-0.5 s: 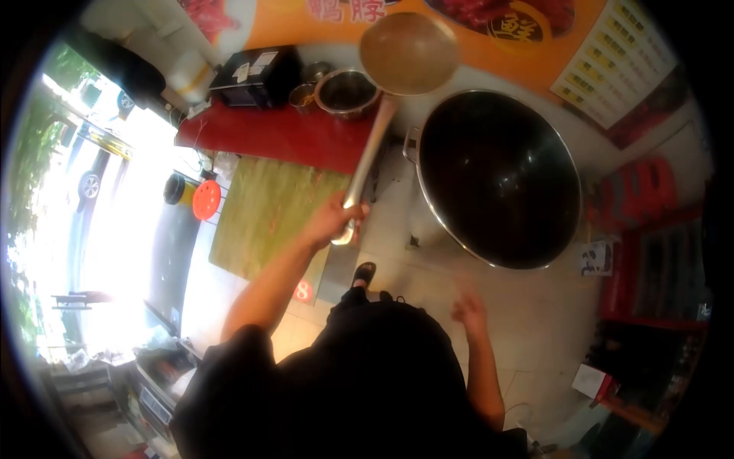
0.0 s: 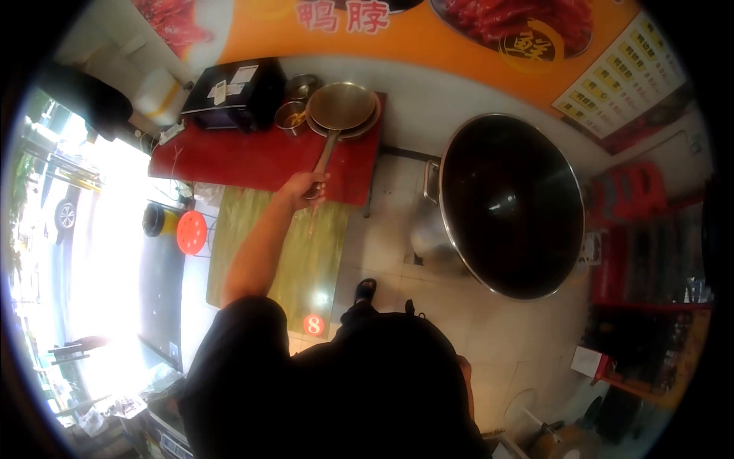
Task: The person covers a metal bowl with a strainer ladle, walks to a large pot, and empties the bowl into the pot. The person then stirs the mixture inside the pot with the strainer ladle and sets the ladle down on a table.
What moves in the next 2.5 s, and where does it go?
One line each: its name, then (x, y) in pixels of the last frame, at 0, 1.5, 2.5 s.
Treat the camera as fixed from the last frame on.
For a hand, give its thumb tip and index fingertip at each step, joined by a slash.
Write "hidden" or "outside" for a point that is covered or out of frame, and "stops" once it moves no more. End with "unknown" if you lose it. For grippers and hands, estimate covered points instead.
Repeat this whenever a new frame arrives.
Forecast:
left hand: (327, 176)/(325, 180) (291, 280)/(285, 271) (380, 338)/(378, 337)
right hand: (450, 358)/(453, 355) (464, 378)/(452, 390) (431, 427)/(429, 426)

